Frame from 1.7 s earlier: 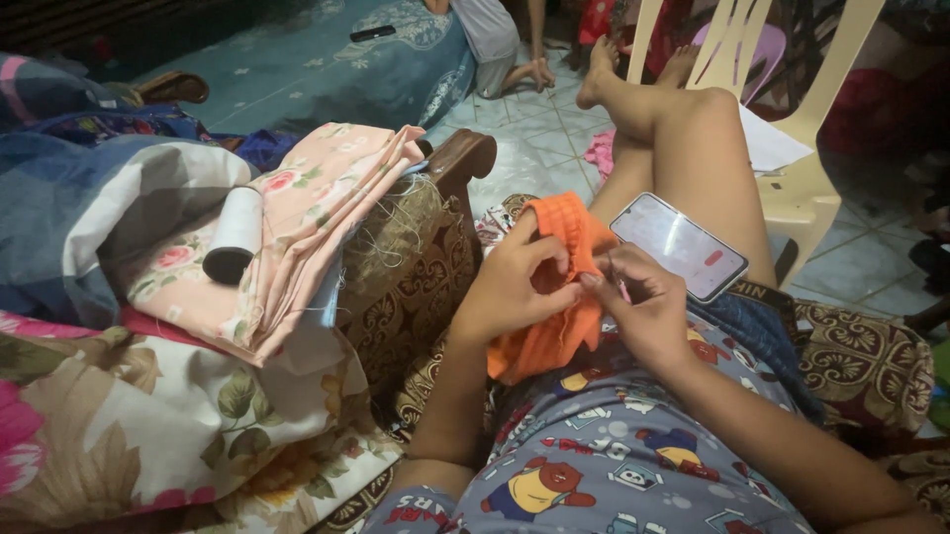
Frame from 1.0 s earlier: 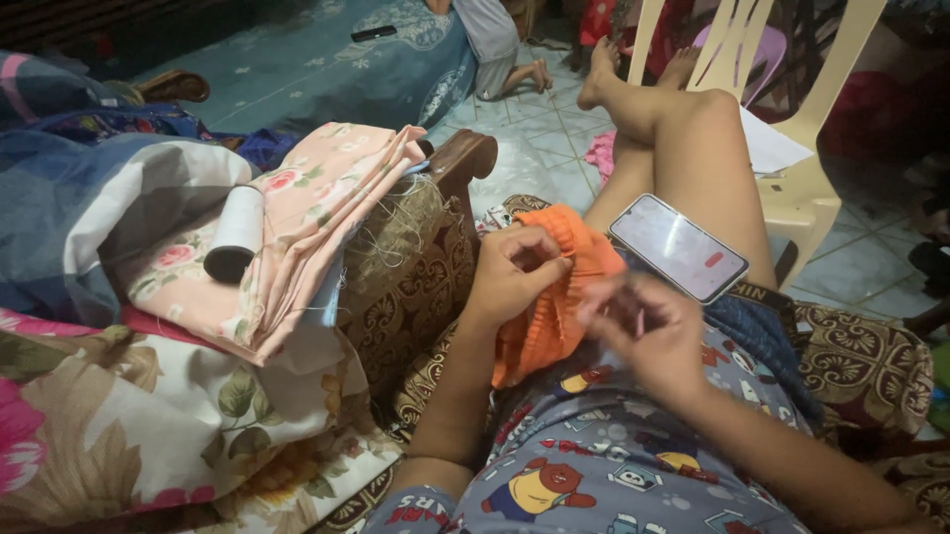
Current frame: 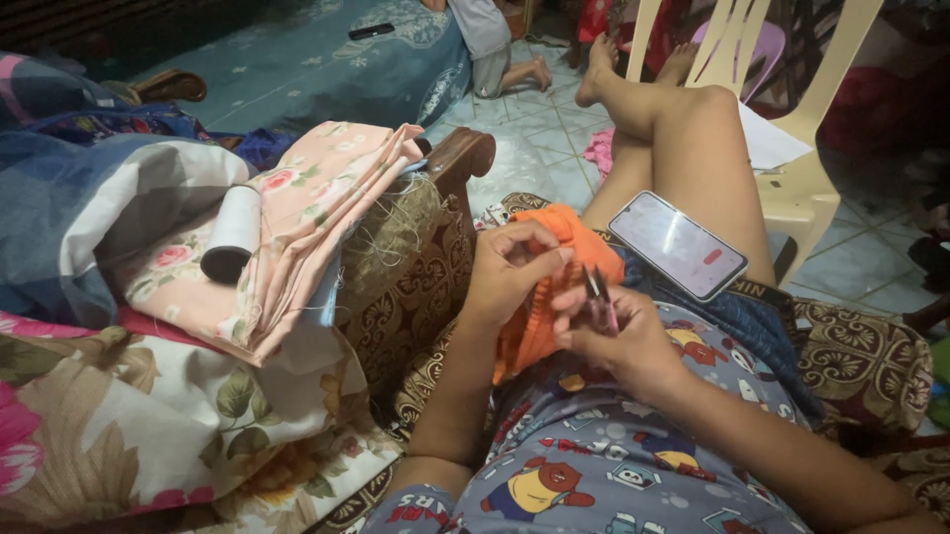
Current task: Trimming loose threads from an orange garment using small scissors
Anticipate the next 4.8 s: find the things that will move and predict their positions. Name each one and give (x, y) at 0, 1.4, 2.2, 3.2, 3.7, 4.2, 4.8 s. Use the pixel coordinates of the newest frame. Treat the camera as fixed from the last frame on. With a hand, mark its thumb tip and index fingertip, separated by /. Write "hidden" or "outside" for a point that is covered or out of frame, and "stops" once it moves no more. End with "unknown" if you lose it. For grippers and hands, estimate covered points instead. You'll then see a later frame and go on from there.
right hand: (555, 340)/(556, 305) (614, 260)/(581, 308) (616, 258)/(602, 309) (619, 258)/(603, 308) (615, 259)/(605, 307) (616, 259)/(603, 311) (610, 264)/(601, 314)

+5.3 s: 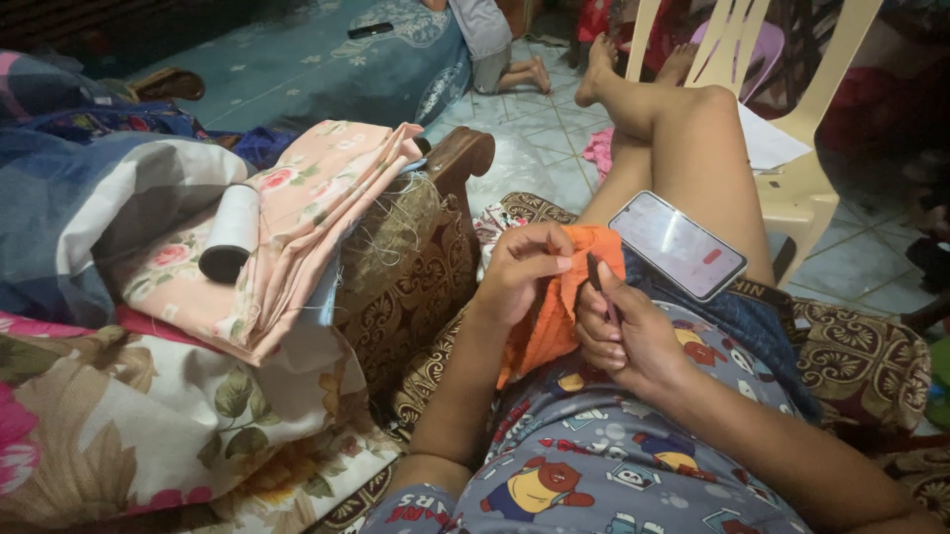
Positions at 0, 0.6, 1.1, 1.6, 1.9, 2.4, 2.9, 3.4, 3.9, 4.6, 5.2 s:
small pink-handled thread scissors: (604, 292) (606, 291) (607, 288) (609, 291) (609, 290) (611, 289) (607, 292) (604, 292) (622, 289) (606, 283) (592, 277)
left hand: (573, 263)/(573, 260) (570, 262)/(573, 258) (568, 265)/(572, 260) (565, 267)/(568, 264) (567, 273)/(569, 267) (564, 272)/(567, 268) (563, 273)/(568, 269) (569, 280)/(571, 276) (583, 304)/(582, 297) (566, 239)/(557, 232) (596, 294)/(564, 271)
right hand: (606, 261)/(601, 308) (614, 261)/(602, 310) (613, 259)/(606, 307) (617, 257)/(606, 309) (616, 257)/(607, 307) (620, 256)/(608, 309) (614, 259)/(605, 312) (611, 260)/(603, 311) (621, 242)/(618, 293) (591, 275)/(588, 322) (595, 269)/(595, 311)

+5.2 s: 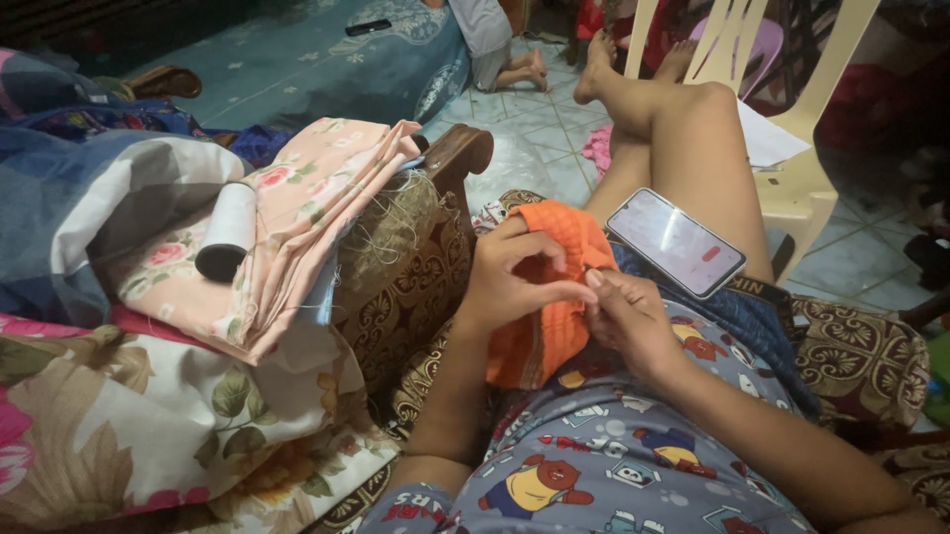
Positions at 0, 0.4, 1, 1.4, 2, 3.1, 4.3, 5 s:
small pink-handled thread scissors: (591, 276) (586, 276) (619, 293) (628, 267) (612, 275) (618, 269) (600, 296) (598, 298)
left hand: (595, 293)/(562, 270) (592, 293)/(567, 268) (566, 251)/(535, 253) (550, 243)/(534, 222) (576, 296)/(571, 270) (568, 262)/(563, 258) (579, 251)/(576, 253) (583, 256)/(577, 254)
right hand: (593, 268)/(594, 310) (587, 274)/(588, 312) (571, 295)/(590, 288) (577, 287)/(587, 271) (572, 287)/(584, 286) (578, 277)/(586, 254) (612, 262)/(590, 308) (605, 264)/(588, 309)

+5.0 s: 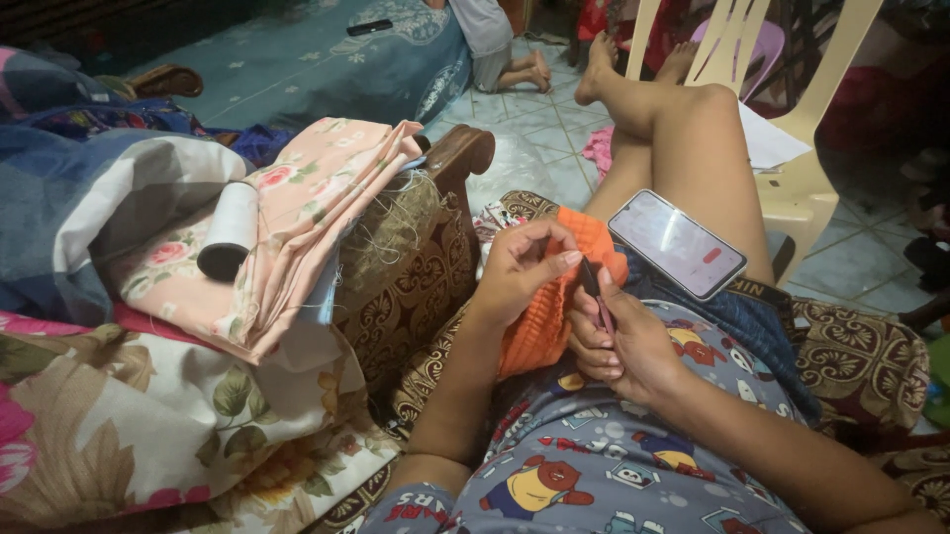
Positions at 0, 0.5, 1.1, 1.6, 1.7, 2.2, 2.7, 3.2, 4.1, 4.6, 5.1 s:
small pink-handled thread scissors: (598, 298) (599, 293) (605, 292) (604, 295) (604, 295) (605, 295) (607, 293) (603, 288) (609, 287) (605, 288) (645, 266)
left hand: (584, 256)/(578, 255) (583, 254)/(582, 251) (582, 254)/(577, 251) (584, 258)/(580, 256) (585, 259)/(581, 256) (579, 249)/(576, 246) (582, 255)/(580, 252) (582, 258)/(581, 255) (585, 257)/(585, 253) (579, 254)/(582, 251) (598, 289)/(587, 287)
right hand: (606, 264)/(589, 309) (606, 260)/(593, 304) (615, 255)/(594, 305) (610, 259)/(596, 306) (610, 260)/(596, 305) (616, 258)/(593, 308) (617, 257)/(600, 306) (611, 254)/(599, 303) (616, 250)/(602, 302) (612, 252)/(599, 303) (594, 280)/(617, 256)

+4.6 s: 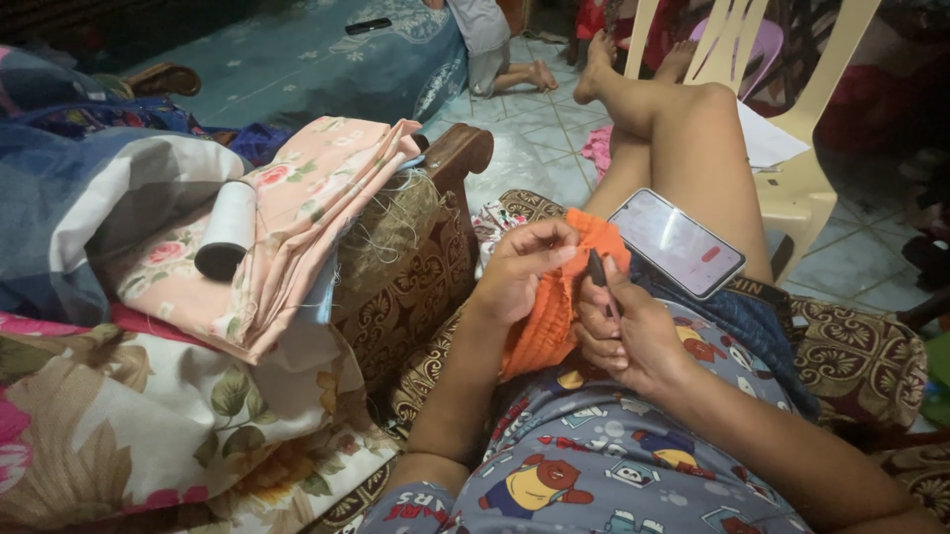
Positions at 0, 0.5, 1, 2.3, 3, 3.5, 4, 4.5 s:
small pink-handled thread scissors: (604, 286) (645, 264) (638, 279) (610, 262) (618, 273) (603, 318) (599, 308) (603, 301)
left hand: (578, 253)/(581, 249) (597, 287)/(587, 285) (544, 282)/(559, 210) (553, 262)/(555, 263) (556, 282)/(558, 279) (568, 280)/(565, 279) (571, 265)/(568, 268) (573, 266)/(569, 267)
right hand: (611, 251)/(599, 301) (594, 279)/(616, 254) (584, 280)/(595, 270) (579, 269)/(580, 269) (580, 271)/(583, 262) (615, 277)/(599, 335) (609, 269)/(597, 324) (614, 264)/(599, 318)

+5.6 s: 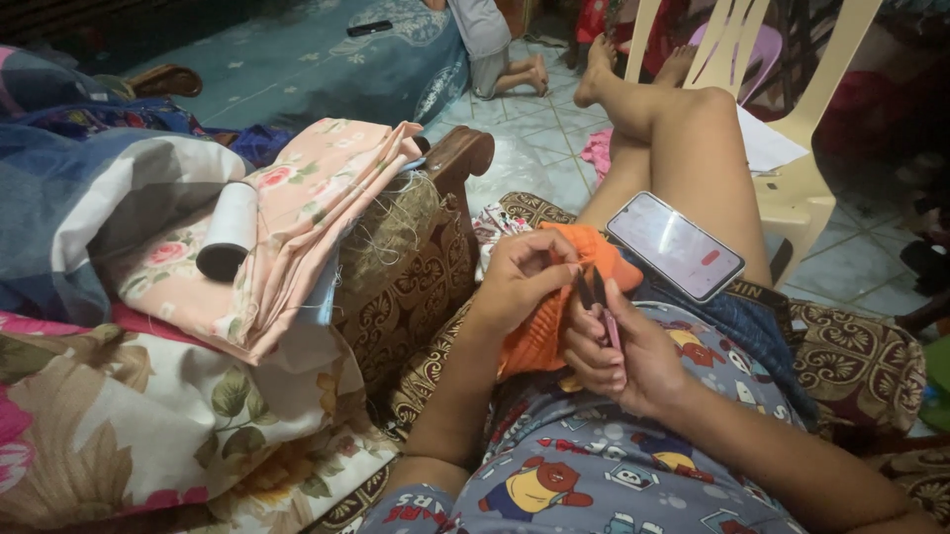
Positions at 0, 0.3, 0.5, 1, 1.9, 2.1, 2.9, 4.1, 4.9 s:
left hand: (581, 268)/(580, 269) (581, 270)/(580, 271) (566, 252)/(561, 252) (553, 247)/(549, 248) (566, 264)/(561, 269) (568, 266)/(562, 271) (570, 265)/(567, 269) (570, 278)/(567, 275) (565, 270)/(563, 268)
right hand: (614, 273)/(599, 332) (611, 281)/(567, 310) (610, 291)/(560, 278) (620, 270)/(559, 284) (588, 270)/(569, 296) (588, 272)/(568, 293) (596, 272)/(570, 286) (592, 271)/(569, 287) (602, 261)/(592, 299)

